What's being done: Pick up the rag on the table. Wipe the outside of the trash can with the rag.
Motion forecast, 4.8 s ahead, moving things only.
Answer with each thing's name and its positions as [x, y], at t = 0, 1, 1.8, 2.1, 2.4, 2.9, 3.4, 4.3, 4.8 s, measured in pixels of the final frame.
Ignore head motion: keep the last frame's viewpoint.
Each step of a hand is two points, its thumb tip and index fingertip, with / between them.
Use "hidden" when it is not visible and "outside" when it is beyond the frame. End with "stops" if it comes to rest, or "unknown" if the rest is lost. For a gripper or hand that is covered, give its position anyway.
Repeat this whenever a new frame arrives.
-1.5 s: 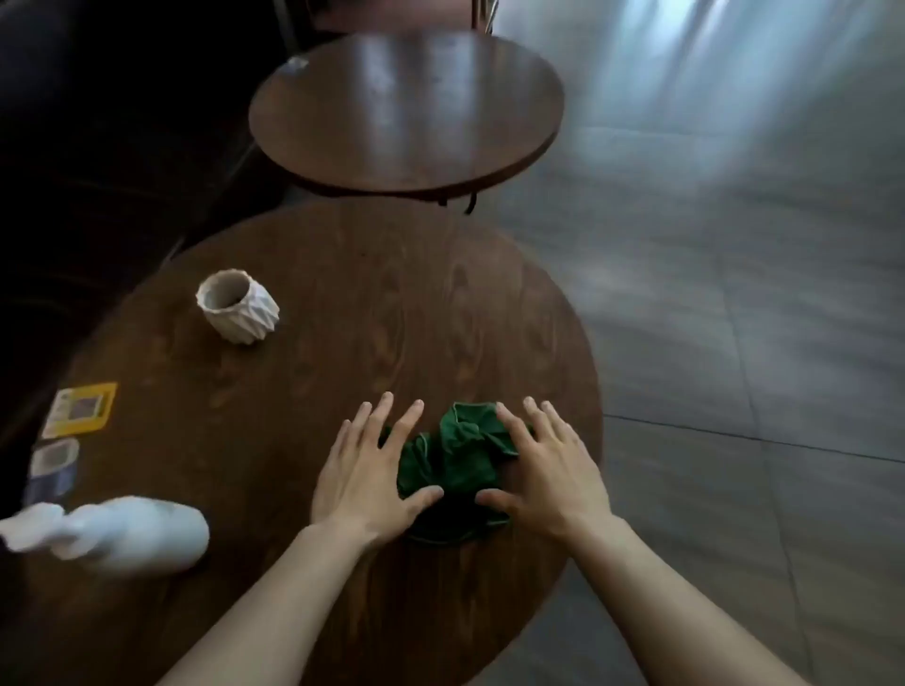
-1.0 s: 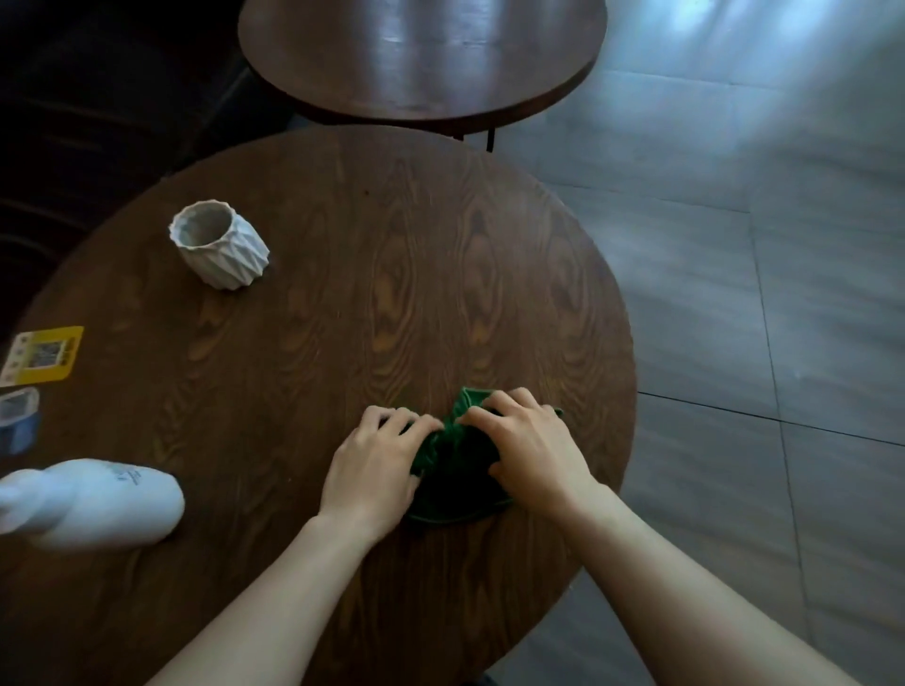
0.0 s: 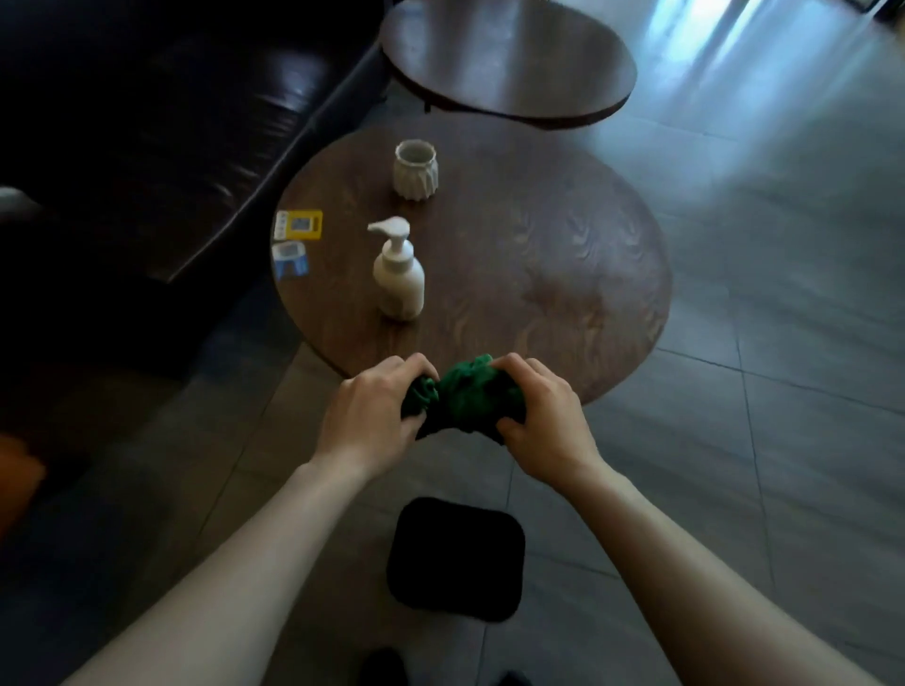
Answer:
green rag: [467, 396] [533, 558] [553, 471] [481, 495] [455, 524] [453, 534] [456, 534] [482, 503] [482, 499]
black trash can: [455, 557] [455, 557] [458, 498] [445, 493] [448, 490] [452, 494] [455, 495] [457, 483] [471, 455]
left hand: [422, 411]/[437, 383] [501, 610]/[497, 549] [453, 479]/[460, 467] [431, 471]/[437, 442] [433, 471]/[439, 445] [437, 475]/[444, 447] stops
right hand: [502, 422]/[490, 370] [526, 561]/[529, 539] [547, 477]/[557, 443] [479, 499]/[482, 476] [446, 545]/[430, 535] [449, 559]/[429, 552] [456, 554]/[437, 547] [510, 489]/[516, 466] unknown

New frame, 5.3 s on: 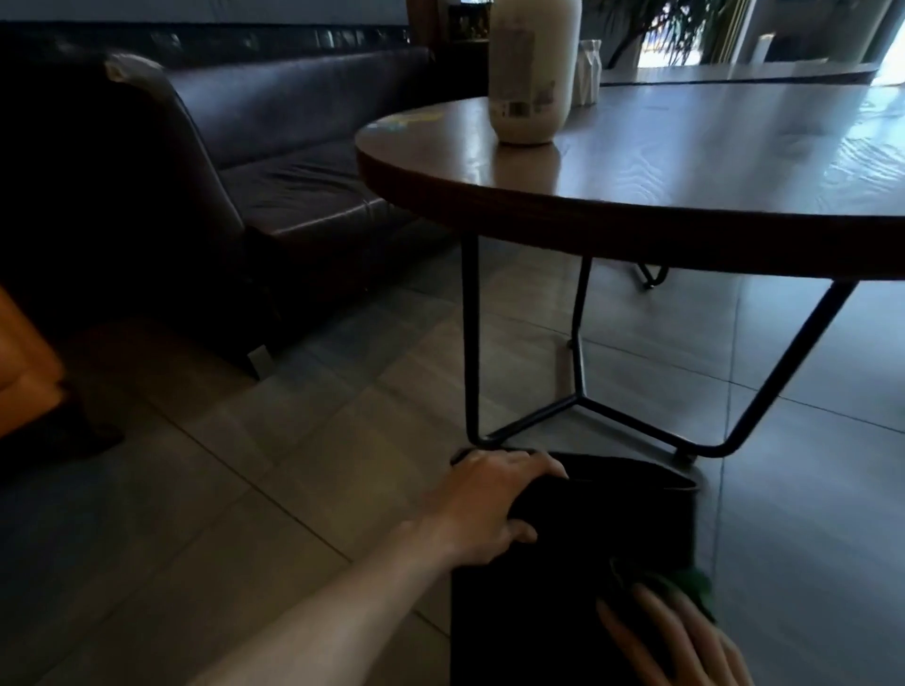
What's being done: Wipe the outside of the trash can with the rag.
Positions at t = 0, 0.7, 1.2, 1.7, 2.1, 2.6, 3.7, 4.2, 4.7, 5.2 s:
green rag: [662, 594] [641, 535] [812, 579] [691, 536] [630, 502] [551, 495] [550, 491] [543, 550] [518, 680] outside
black trash can: [577, 580] [567, 594] [542, 593] [518, 607] [555, 611] [516, 581] [508, 578] [510, 573] stops
left hand: [542, 531]/[566, 468] [538, 515]/[567, 454] [485, 508]/[523, 462] [439, 505]/[467, 468] [519, 497]/[567, 438] [505, 475]/[536, 419] [499, 470]/[538, 422] [490, 467]/[531, 422] stops
right hand: outside/[621, 605] [618, 605]/[595, 557] [771, 539]/[792, 541] [677, 523]/[626, 479] [619, 486]/[586, 450] [510, 563]/[515, 509] [522, 559]/[511, 520] [516, 615]/[498, 587] outside outside

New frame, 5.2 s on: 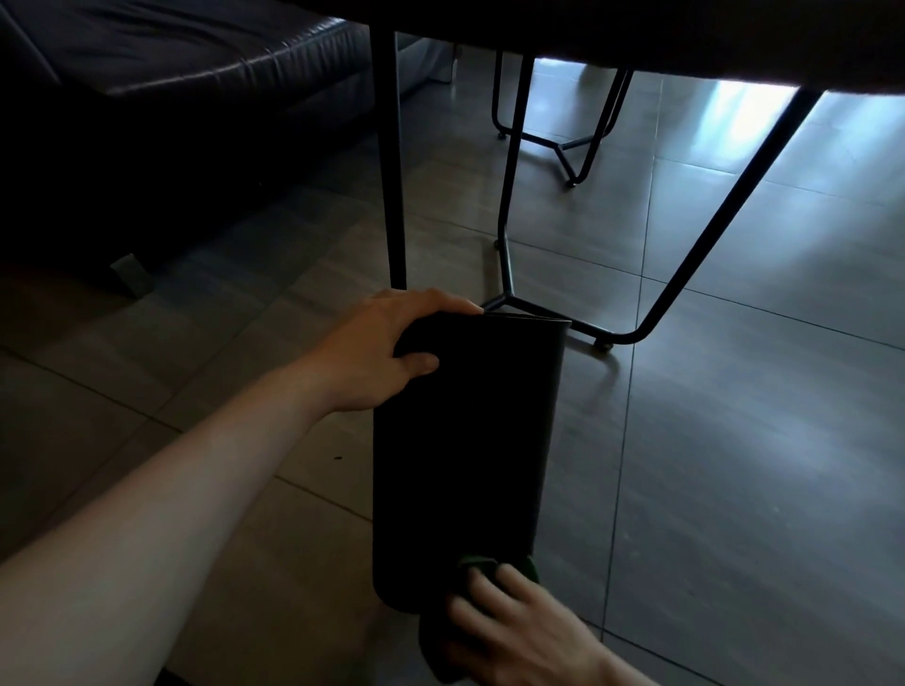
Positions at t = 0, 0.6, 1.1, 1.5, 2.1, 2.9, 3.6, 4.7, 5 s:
green rag: [467, 601] [469, 592] [479, 538] [492, 391] [722, 415] [601, 437] [586, 397] [538, 368] [522, 545]
black trash can: [464, 461] [464, 458] [466, 460] [461, 464] [445, 474] [420, 458] [492, 482] [496, 464] [499, 462]
left hand: [432, 362]/[475, 307] [436, 363]/[478, 306] [436, 362]/[479, 309] [430, 360]/[476, 312] [404, 373]/[454, 331] [368, 334]/[374, 331] [447, 419]/[497, 364] [449, 393]/[491, 332] [448, 395]/[495, 334]
right hand: [449, 636]/[446, 636] [452, 623]/[447, 628] [450, 568]/[440, 569] [465, 422]/[460, 391] [735, 375]/[712, 381] [552, 417]/[541, 386] [538, 386]/[538, 359] [511, 411]/[501, 361] [495, 593]/[458, 569]

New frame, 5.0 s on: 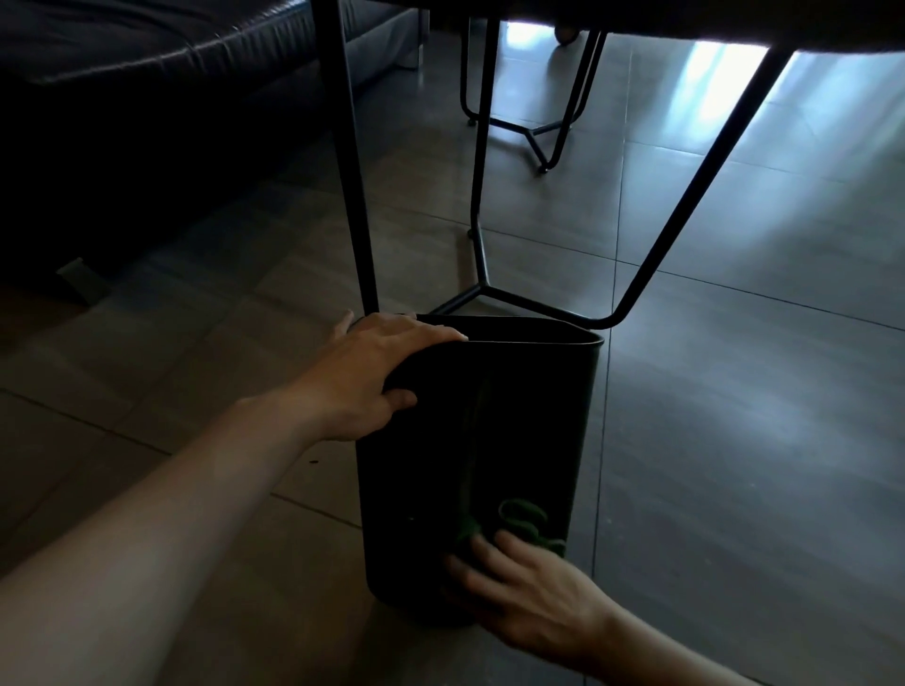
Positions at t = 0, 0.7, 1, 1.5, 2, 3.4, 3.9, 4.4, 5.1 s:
green rag: [502, 540] [522, 501] [518, 455] [514, 360] [503, 369] [512, 509] [531, 350] [666, 468] [620, 441]
black trash can: [472, 460] [474, 463] [470, 463] [472, 468] [471, 466] [479, 460] [475, 466] [474, 471] [442, 495]
left hand: [417, 393]/[462, 326] [414, 400]/[464, 332] [409, 395]/[464, 328] [409, 397]/[455, 324] [414, 391]/[463, 325] [415, 394]/[463, 329] [413, 393]/[455, 323] [400, 400]/[449, 344] [342, 379]/[365, 366]
right hand: [477, 591]/[438, 570] [477, 551]/[446, 531] [462, 497]/[439, 452] [489, 394]/[497, 330] [485, 413]/[477, 354] [469, 569]/[433, 534] [501, 390]/[505, 328] [646, 465]/[654, 451] [606, 413]/[564, 395]

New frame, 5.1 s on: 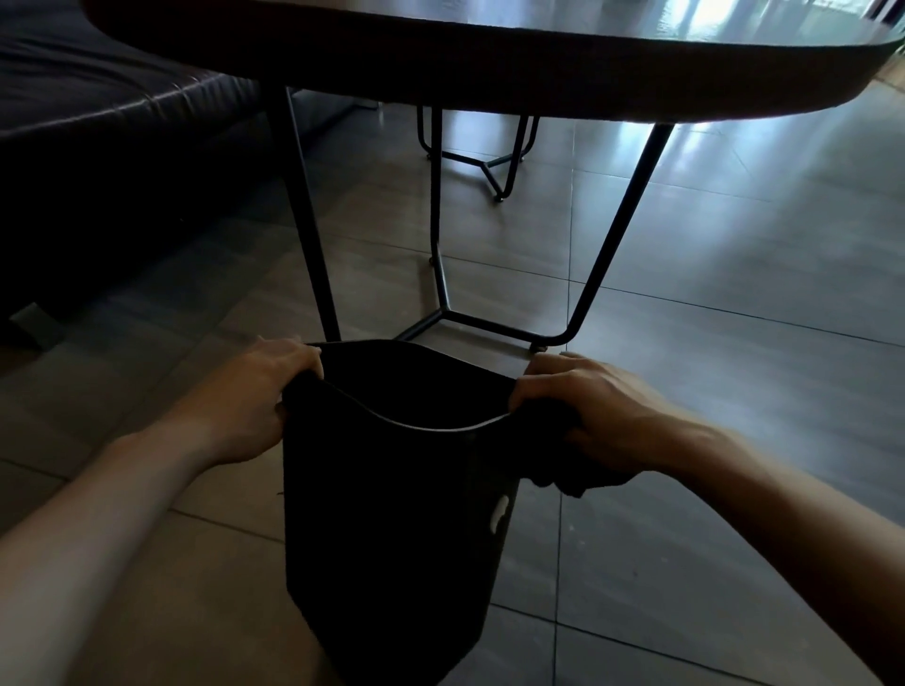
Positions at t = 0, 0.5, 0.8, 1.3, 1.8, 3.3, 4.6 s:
green rag: [554, 446] [516, 396] [468, 364] [425, 500] [431, 496] [430, 408] [443, 477]
black trash can: [396, 509] [416, 496] [401, 488] [400, 474] [397, 479] [395, 487] [397, 487]
left hand: [299, 406]/[320, 393] [409, 429]/[438, 345] [382, 403]/[409, 328] [371, 392]/[394, 319] [370, 399]/[397, 325] [363, 400]/[396, 328] [365, 409]/[398, 336]
right hand: [541, 422]/[502, 407] [500, 371]/[461, 348] [479, 364]/[484, 323] [394, 565]/[359, 543] [395, 558]/[358, 545] [407, 446]/[393, 408] [422, 523]/[396, 510]

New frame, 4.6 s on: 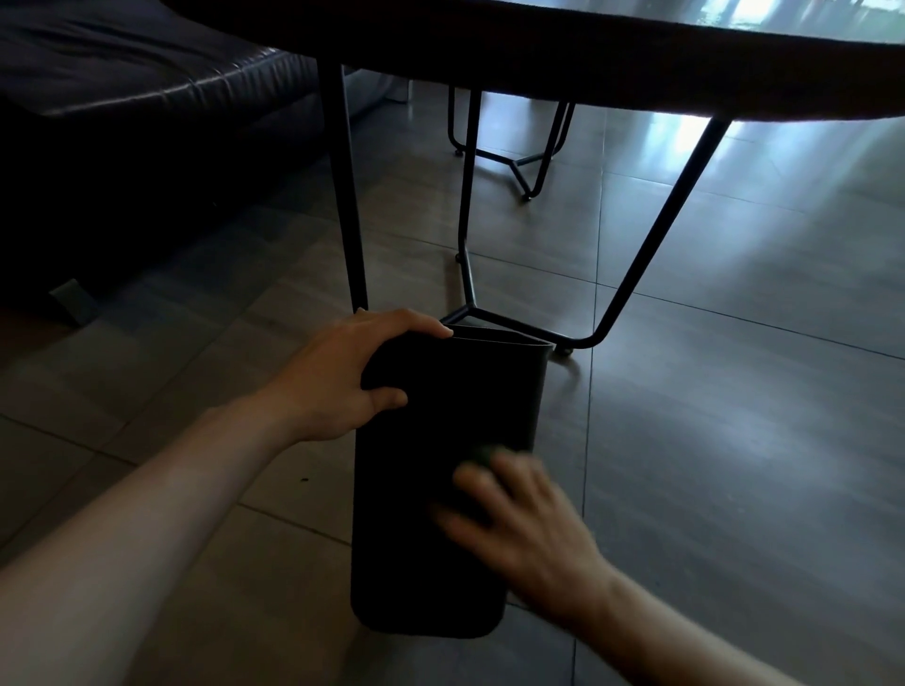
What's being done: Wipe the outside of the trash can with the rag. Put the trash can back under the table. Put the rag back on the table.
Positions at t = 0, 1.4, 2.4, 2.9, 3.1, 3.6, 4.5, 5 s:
green rag: [481, 474] [581, 484] [677, 480] [676, 488] [676, 487] [680, 485] [669, 383] [665, 370]
black trash can: [438, 481] [401, 471] [521, 458] [536, 456] [535, 456] [536, 456] [636, 477] [636, 477]
left hand: [408, 401]/[446, 329] [304, 383]/[336, 345] [400, 380]/[424, 369] [408, 379]/[424, 369] [407, 378]/[427, 375] [407, 376]/[424, 379] [713, 402]/[671, 331] [615, 378]/[700, 314]
right hand: [459, 518]/[434, 504] [532, 415]/[522, 442] [648, 412]/[647, 426] [648, 415]/[641, 420] [647, 413]/[641, 417] [650, 411]/[649, 418] [649, 466]/[657, 363] [680, 416]/[673, 322]

